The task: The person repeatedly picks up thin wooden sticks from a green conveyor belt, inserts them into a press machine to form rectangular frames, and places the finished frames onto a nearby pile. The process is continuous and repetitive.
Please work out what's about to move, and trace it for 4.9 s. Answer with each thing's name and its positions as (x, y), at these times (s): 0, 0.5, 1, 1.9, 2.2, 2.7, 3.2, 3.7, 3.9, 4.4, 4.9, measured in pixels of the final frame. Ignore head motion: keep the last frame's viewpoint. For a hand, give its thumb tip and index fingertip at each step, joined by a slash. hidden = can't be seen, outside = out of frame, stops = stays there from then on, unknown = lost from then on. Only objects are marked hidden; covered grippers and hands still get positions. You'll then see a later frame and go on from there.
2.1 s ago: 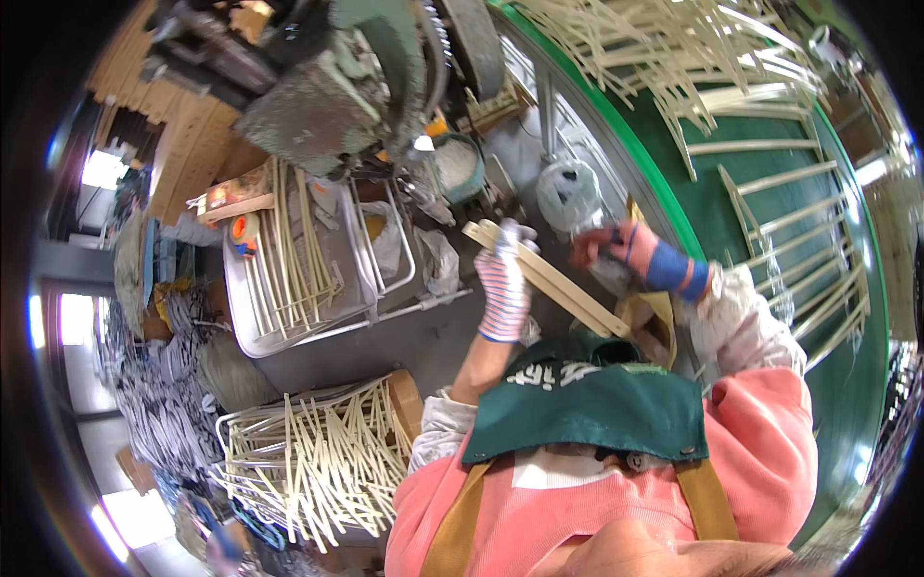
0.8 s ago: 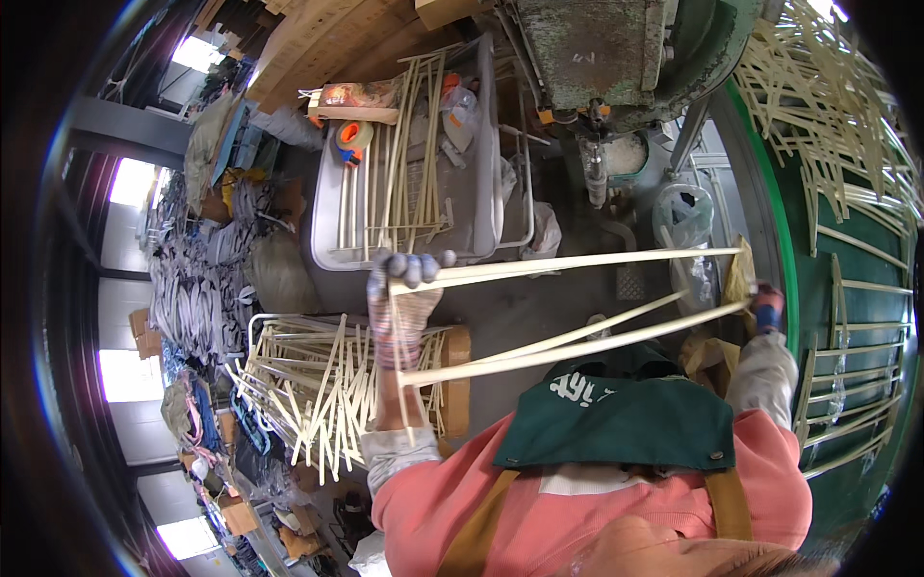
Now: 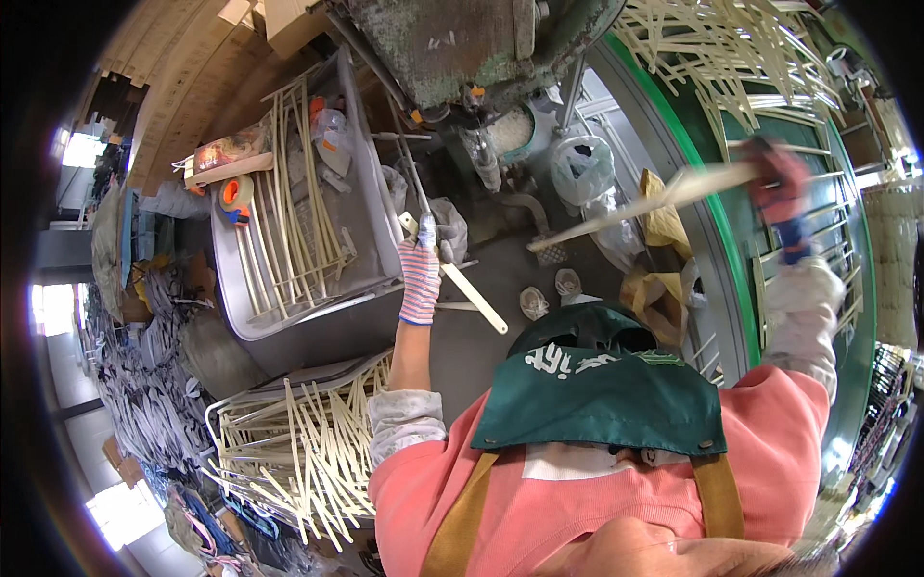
cream two-rung frame section: (462, 288) (506, 234) (509, 224) (480, 257) (482, 239) (481, 231) (484, 231) (491, 227) (478, 229) (469, 220) (457, 204)
cream two-rung frame section: (664, 198) (562, 219) (543, 206) (534, 201) (542, 191) (545, 188) (549, 191) (549, 194) (542, 190) (528, 188) (528, 181)
left hand: (430, 218)/(448, 236) (494, 164)/(497, 179) (496, 145)/(496, 167) (469, 194)/(473, 177) (475, 179)/(474, 162) (477, 168)/(475, 152) (470, 167)/(478, 164) (488, 162)/(486, 145) (486, 164)/(485, 148) (470, 221)/(479, 231) (444, 217)/(453, 238)
right hand: (761, 171)/(763, 147) (553, 195)/(529, 195) (538, 171)/(522, 165) (500, 135)/(494, 127) (494, 135)/(486, 129) (466, 142)/(461, 127) (479, 141)/(473, 142) (512, 153)/(497, 141) (527, 180)/(510, 178) (531, 179)/(512, 165) (537, 175)/(539, 185)

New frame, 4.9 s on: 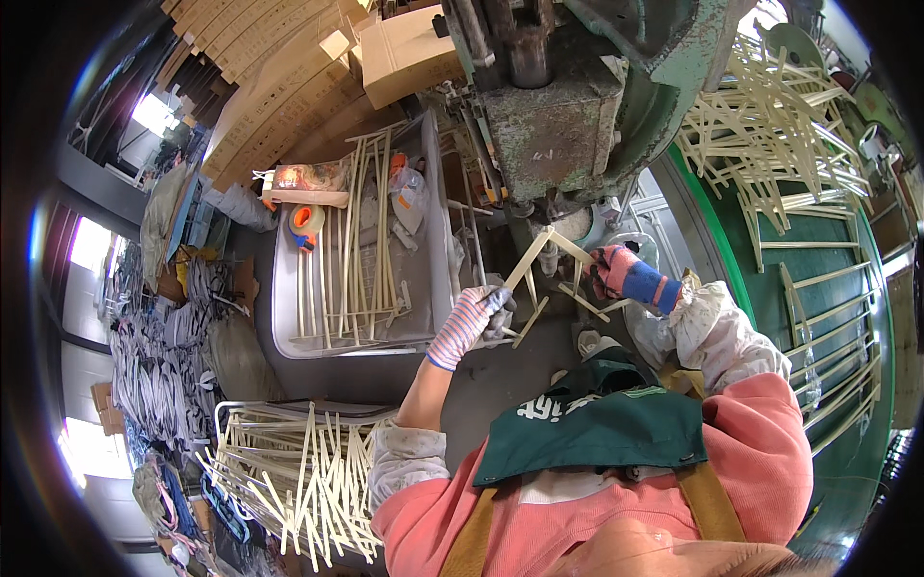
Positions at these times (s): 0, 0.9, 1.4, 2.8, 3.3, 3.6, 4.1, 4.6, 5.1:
cream two-rung frame section: (520, 281) (471, 380) (508, 390) (539, 308) (540, 305) (544, 304) (537, 305) (528, 301) (514, 296)
cream two-rung frame section: (582, 271) (506, 431) (551, 401) (585, 289) (587, 285) (589, 301) (594, 284) stops
left hand: (507, 291)/(511, 310) (336, 424)/(325, 415) (391, 489)/(387, 484) (556, 250)/(551, 262) (535, 256)/(540, 252) (535, 253)/(539, 248) (543, 251)/(546, 236) (543, 245)/(550, 241) (542, 244)/(549, 255)
right hand: (590, 267)/(590, 276) (648, 287)/(646, 291) (672, 290)/(659, 289) (559, 225)/(561, 216) (569, 229)/(562, 217) (561, 242)/(552, 228) (552, 245)/(552, 243) (550, 237)/(548, 255) (554, 234)/(549, 254)

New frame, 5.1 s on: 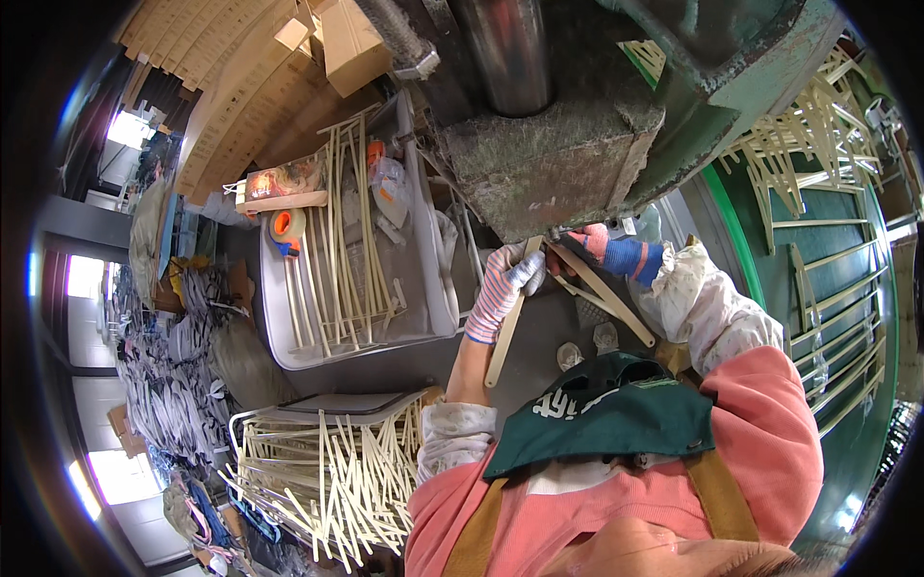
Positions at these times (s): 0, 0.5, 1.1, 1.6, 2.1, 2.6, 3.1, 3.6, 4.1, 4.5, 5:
cream two-rung frame section: (513, 313) (508, 310) (531, 304) (519, 302) (512, 341) (614, 404) (676, 418) (671, 447) (612, 420) (569, 390) (599, 498)
cream two-rung frame section: (599, 291) (600, 293) (591, 267) (592, 274) (630, 312) (717, 381) (754, 343) (704, 360) (695, 366) (682, 437) (680, 421)
left hand: (540, 253)/(548, 263) (542, 255)/(546, 268) (527, 316)/(525, 319) (505, 320)/(512, 335) (480, 375)/(471, 369) (596, 435)/(565, 412) (648, 443)/(635, 429) (728, 515)/(734, 466) (592, 410)/(622, 405) (472, 318)/(509, 368) (510, 523)/(523, 517)
right hand: (553, 235)/(548, 256) (551, 241)/(546, 255) (617, 284)/(607, 268) (621, 269)/(615, 266) (668, 330)/(671, 313) (760, 385)/(767, 379) (830, 308)/(831, 283) (779, 321)/(780, 283) (748, 347)/(750, 337) (719, 446)/(725, 432) (710, 441)/(714, 437)

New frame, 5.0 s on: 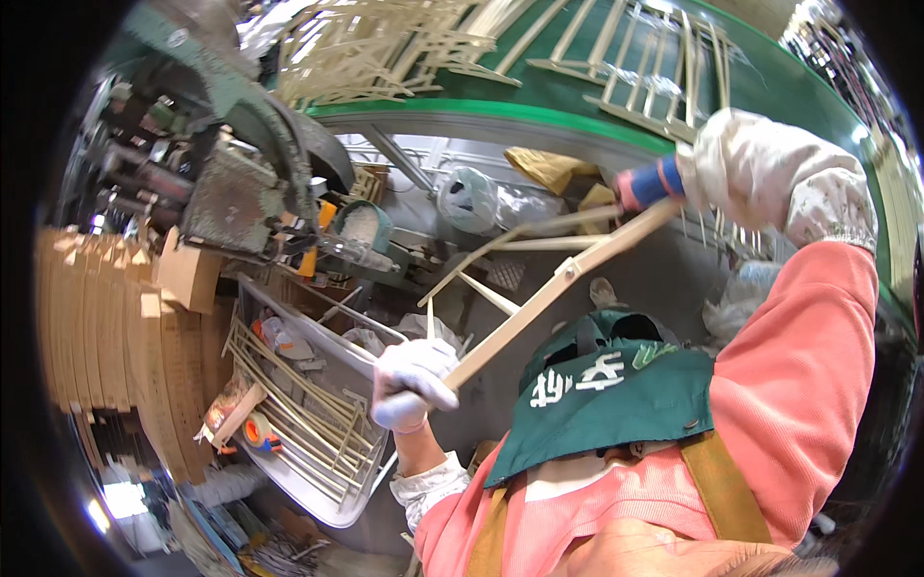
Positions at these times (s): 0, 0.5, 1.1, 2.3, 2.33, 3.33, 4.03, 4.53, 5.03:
cream two-rung frame section: (484, 325) (588, 315) (810, 226) (820, 406) (820, 408) (809, 418) (804, 428) (806, 437) (809, 418)
cream two-rung frame section: (585, 238) (587, 181) (881, 216) (808, 488) (809, 488) (797, 474) (792, 472) (797, 477) (807, 451)
left hand: (426, 412)/(451, 404) (678, 370)/(695, 347) (792, 340)/(778, 310) (831, 401)/(816, 397) (830, 403)/(814, 399) (790, 397)/(791, 395) (786, 414)/(787, 413) (793, 424)/(796, 422) (761, 427)/(767, 426)
right hand: (623, 216)/(626, 212) (627, 127)/(616, 120) unknown

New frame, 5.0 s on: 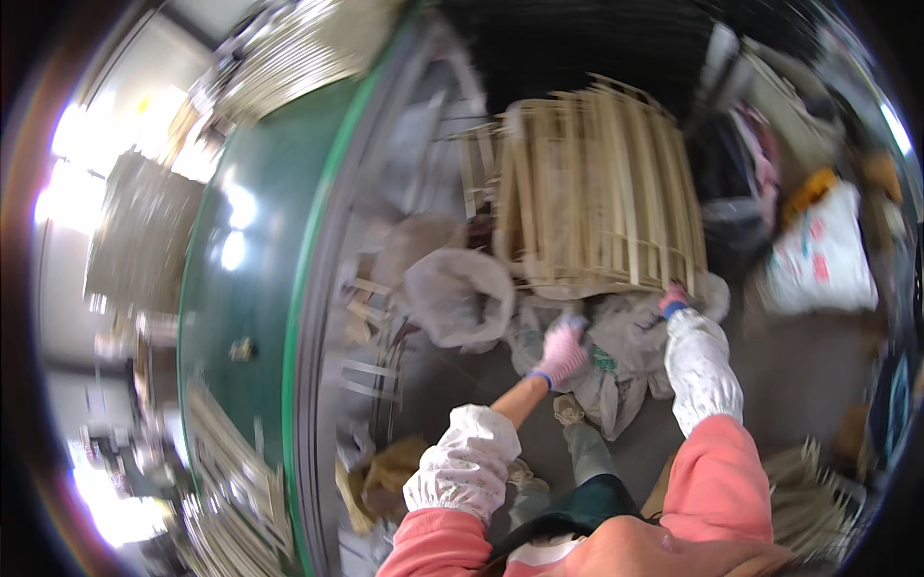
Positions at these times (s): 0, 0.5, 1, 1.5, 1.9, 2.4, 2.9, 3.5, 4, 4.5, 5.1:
cream two-rung frame section: (231, 440) (231, 440) (231, 440) (152, 402) (214, 536) outside outside hidden outside outside outside
cream two-rung frame section: (240, 430) (240, 430) (239, 432) (141, 392) (194, 531) outside outside hidden outside outside outside
left hand: (582, 342)/(583, 322) (476, 516)/(472, 508) (431, 575)/(431, 570) (259, 552)/(239, 555) outside outside outside unknown
right hand: (660, 299)/(668, 286) (370, 425)/(354, 411) (280, 478)/(277, 477) (130, 408)/(126, 403) unknown

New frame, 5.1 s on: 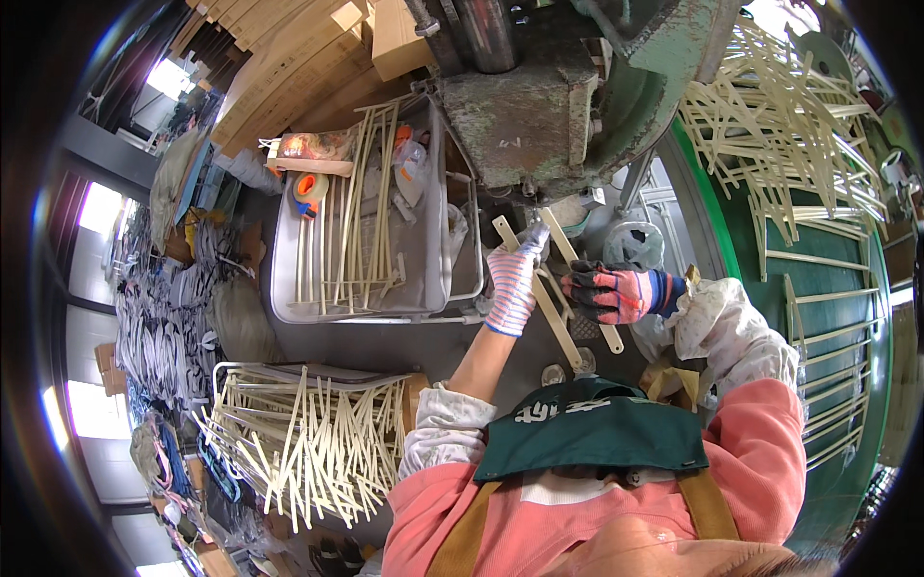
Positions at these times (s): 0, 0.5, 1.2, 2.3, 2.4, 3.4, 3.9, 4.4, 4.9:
cream two-rung frame section: (541, 296) (542, 293) (525, 305) (514, 302) (514, 302) (514, 285) (511, 290) (505, 262) (500, 262)
cream two-rung frame section: (580, 281) (579, 280) (568, 281) (567, 257) (568, 257) (582, 281) (572, 271) (573, 258) (572, 256)
left hand: (542, 229)/(539, 243) (545, 232)/(538, 247) (524, 249)/(530, 240) (522, 241)/(527, 239) (524, 242)/(528, 238) (540, 229)/(544, 222) (528, 243)/(522, 225) (494, 276)/(498, 292) (489, 277)/(492, 291)
right hand: (596, 309)/(583, 305) (597, 269)/(580, 263) (564, 210)/(561, 209) (537, 205)/(529, 198) (535, 207)/(528, 200) (569, 250)/(547, 211) (568, 257)/(545, 216) (596, 260)/(594, 269) (594, 259)/(596, 272)

